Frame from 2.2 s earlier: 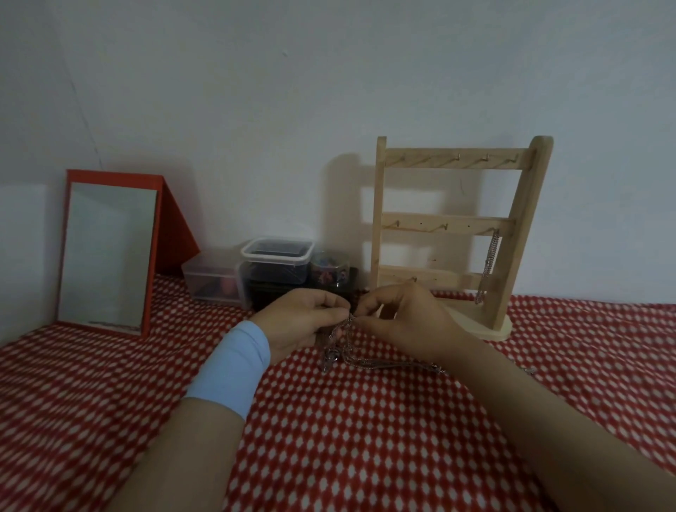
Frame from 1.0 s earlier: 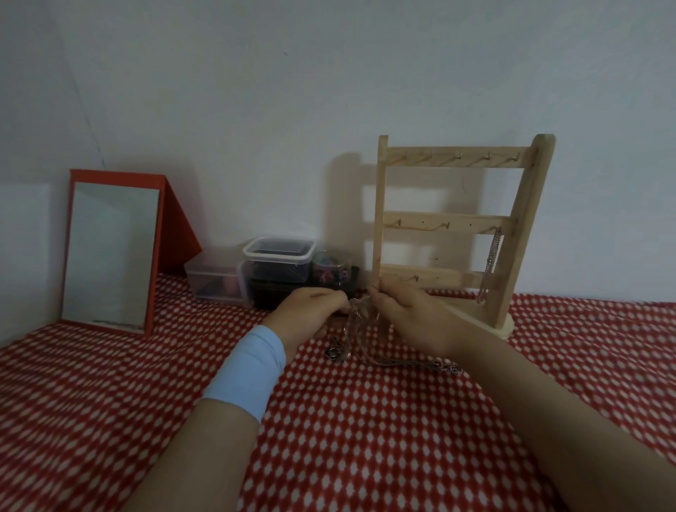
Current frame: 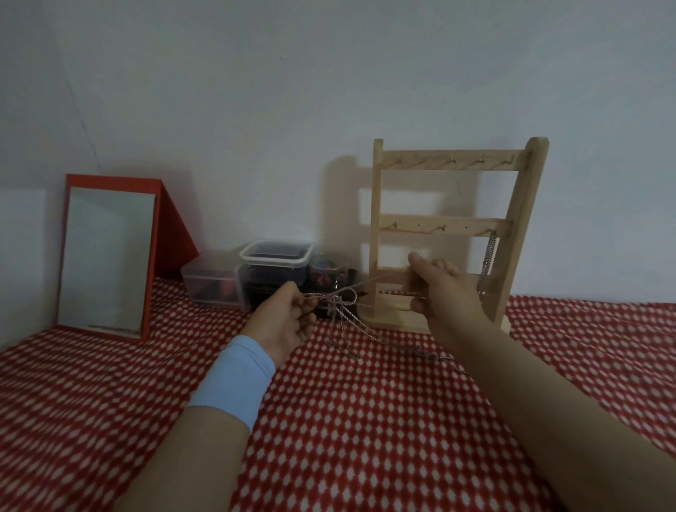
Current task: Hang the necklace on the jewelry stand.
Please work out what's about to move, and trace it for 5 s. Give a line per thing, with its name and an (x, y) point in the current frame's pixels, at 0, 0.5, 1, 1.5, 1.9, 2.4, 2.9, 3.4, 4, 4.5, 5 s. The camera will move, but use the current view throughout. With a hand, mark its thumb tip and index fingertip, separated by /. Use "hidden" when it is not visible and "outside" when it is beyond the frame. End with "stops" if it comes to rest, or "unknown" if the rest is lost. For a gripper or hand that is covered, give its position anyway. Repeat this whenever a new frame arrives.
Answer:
silver necklace with ring pendant: (364, 296) (370, 299) (360, 352) (341, 352) (341, 351) (350, 323) (405, 306) (399, 304) (331, 308) (319, 297) (344, 324)
short silver chain: (338, 317) (338, 343) (337, 351) (336, 358) (339, 358) (347, 354) (347, 354) (327, 355) (294, 358) (260, 360) (299, 380)
silver necklace with leaf pendant: (396, 343) (499, 372) (499, 372) (499, 372) (499, 372) (499, 372) (499, 372) (499, 372) (391, 372) (378, 381) (385, 383)
left hand: (306, 298)/(307, 300) (311, 334)/(323, 332) (325, 347)/(331, 340) (336, 339)/(332, 339) (338, 347)/(344, 337) (348, 302)/(349, 327) (312, 314)/(304, 332) (399, 322)/(402, 343) (300, 303)/(281, 326) (272, 286)/(276, 309) (334, 339)/(364, 316)
right hand: (411, 259)/(426, 273) (407, 261)/(415, 274) (399, 324)/(398, 318) (341, 346)/(337, 342) (337, 346)/(340, 344) (346, 330)/(339, 308) (404, 244)/(399, 249) (399, 227)/(389, 228) (372, 276)/(369, 287) (367, 305)/(362, 312) (371, 310)/(342, 290)

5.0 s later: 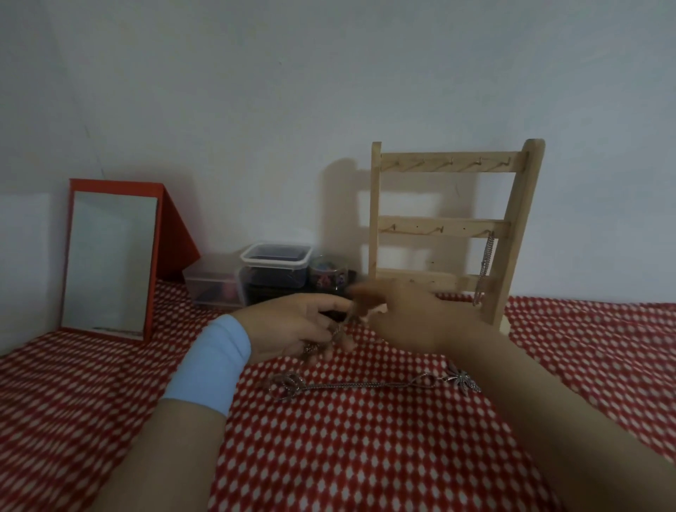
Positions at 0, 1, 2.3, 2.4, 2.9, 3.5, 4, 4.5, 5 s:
silver necklace with ring pendant: (343, 325) (339, 317) (378, 318) (381, 319) (405, 295) (436, 276) (441, 263) (448, 209) (436, 177)
left hand: (333, 340)/(363, 317) (340, 302)/(340, 298) (377, 307)/(378, 308) (367, 305)/(367, 310) (337, 222)/(328, 248) (426, 231)/(413, 156) (430, 197)/(448, 194) (391, 159)/(389, 176) (396, 140)/(402, 163)
right hand: (370, 311)/(341, 291) (353, 299)/(351, 322) (369, 274)/(363, 298) (371, 275)/(366, 298) (426, 234)/(441, 245) (442, 240)/(423, 243) (440, 178)/(425, 176) (466, 157)/(495, 174) (468, 140)/(462, 163)

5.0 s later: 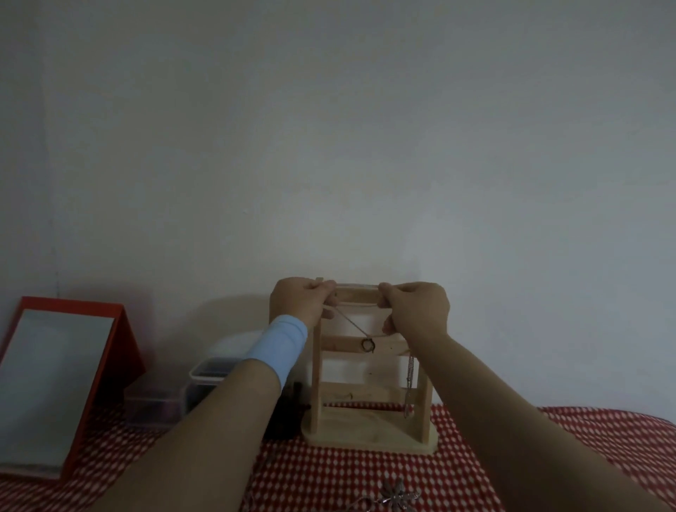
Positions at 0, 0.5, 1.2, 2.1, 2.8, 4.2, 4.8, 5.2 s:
silver necklace with ring pendant: (361, 317) (357, 339) (352, 355) (351, 347) stops
short silver chain: hidden hidden hidden outside (255, 484) (288, 465) (274, 462) (285, 449)
silver necklace with leaf pendant: (380, 499) (380, 499) (380, 499) outside (313, 451) (342, 476) (317, 464) (355, 476)
left hand: (333, 282)/(337, 300) (333, 306)/(341, 322) (331, 393)/(326, 379) (249, 498)/(247, 483) (275, 415)/(282, 427) (306, 437)/(310, 444) (295, 433)/(287, 454) (296, 421)/(300, 433)
right hand: (385, 285)/(381, 302) (375, 314)/(370, 323) (353, 385)/(347, 386) (258, 487)/(254, 491) (330, 471)/(341, 489) (311, 445)/(302, 444) (297, 453)/(296, 445) (307, 427)/(302, 442)

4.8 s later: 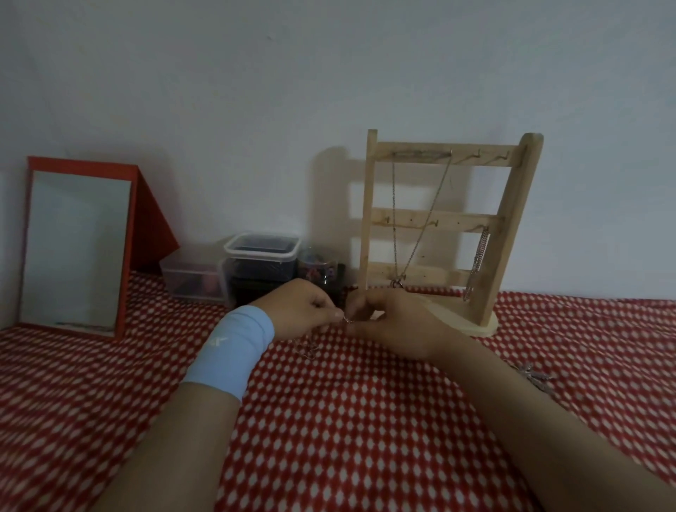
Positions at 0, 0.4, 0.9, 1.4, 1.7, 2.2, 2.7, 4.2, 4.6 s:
short silver chain: (330, 329) (342, 316) (348, 312) (335, 319) (333, 325) (379, 313) (375, 309) (412, 217) (405, 220)
silver necklace with leaf pendant: (370, 338) (413, 350) (405, 344) (411, 354) (405, 352) (383, 336) (382, 356) (422, 358) (422, 358)
left hand: (344, 308)/(335, 327) (346, 295)/(349, 308) (348, 302)/(344, 322) (355, 299)/(348, 318) (346, 309)/(344, 328) (318, 282)/(320, 291) (330, 278)/(331, 297) (379, 217)/(376, 237) (373, 220)/(363, 251)
right hand: (347, 327)/(345, 319) (358, 302)/(352, 316) (365, 295)/(350, 307) (349, 312)/(342, 302) (343, 322)/(343, 313) (403, 272)/(406, 285) (385, 255)/(375, 279) (447, 219)/(445, 236) (449, 211)/(453, 235)

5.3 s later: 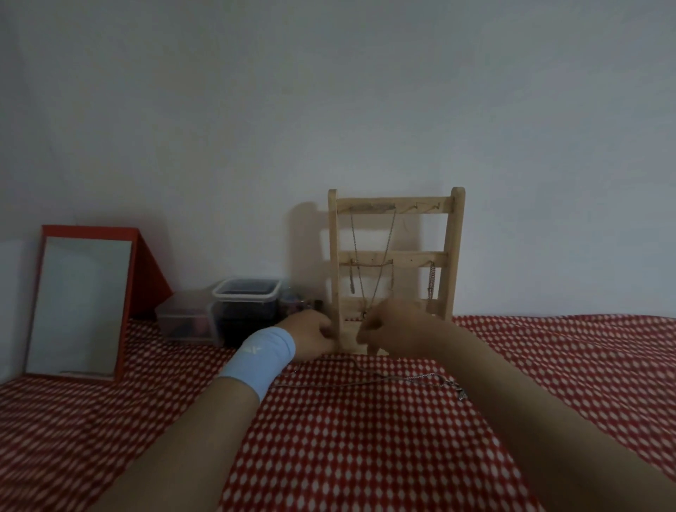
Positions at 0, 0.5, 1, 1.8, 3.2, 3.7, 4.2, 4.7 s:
silver necklace with leaf pendant: (380, 380) (348, 361) (373, 304) (380, 266) (376, 297) (404, 266) (415, 244) (419, 251)
left hand: (342, 342)/(334, 351) (324, 346)/(319, 372) (288, 240)/(292, 250) (299, 197)/(314, 199) (392, 213)/(397, 222) (373, 212)/(366, 231) (384, 201)/(389, 209) (387, 214)/(396, 225)
right hand: (358, 330)/(360, 338) (336, 340)/(336, 355) (406, 281)/(408, 299) (438, 260)/(432, 273) (387, 217)/(385, 230) (442, 204)/(475, 228) (452, 200)/(445, 217) (449, 222)/(446, 237)

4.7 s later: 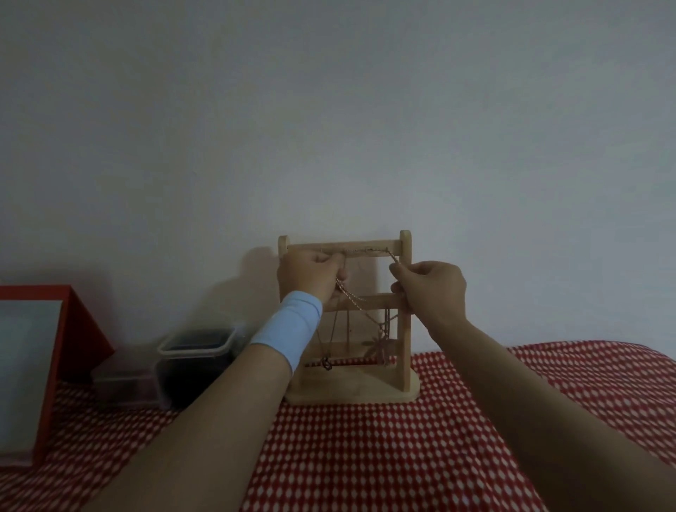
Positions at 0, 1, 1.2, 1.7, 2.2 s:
silver necklace with leaf pendant: (372, 296) (366, 319) stops
left hand: (337, 260)/(346, 271) (362, 342)/(365, 352) (359, 361)/(363, 365) (377, 402)/(377, 398) (362, 406)/(362, 402)
right hand: (398, 266)/(396, 280) (370, 343)/(368, 354) (370, 352)/(369, 357) (354, 380)/(363, 372) (363, 398)/(365, 375)

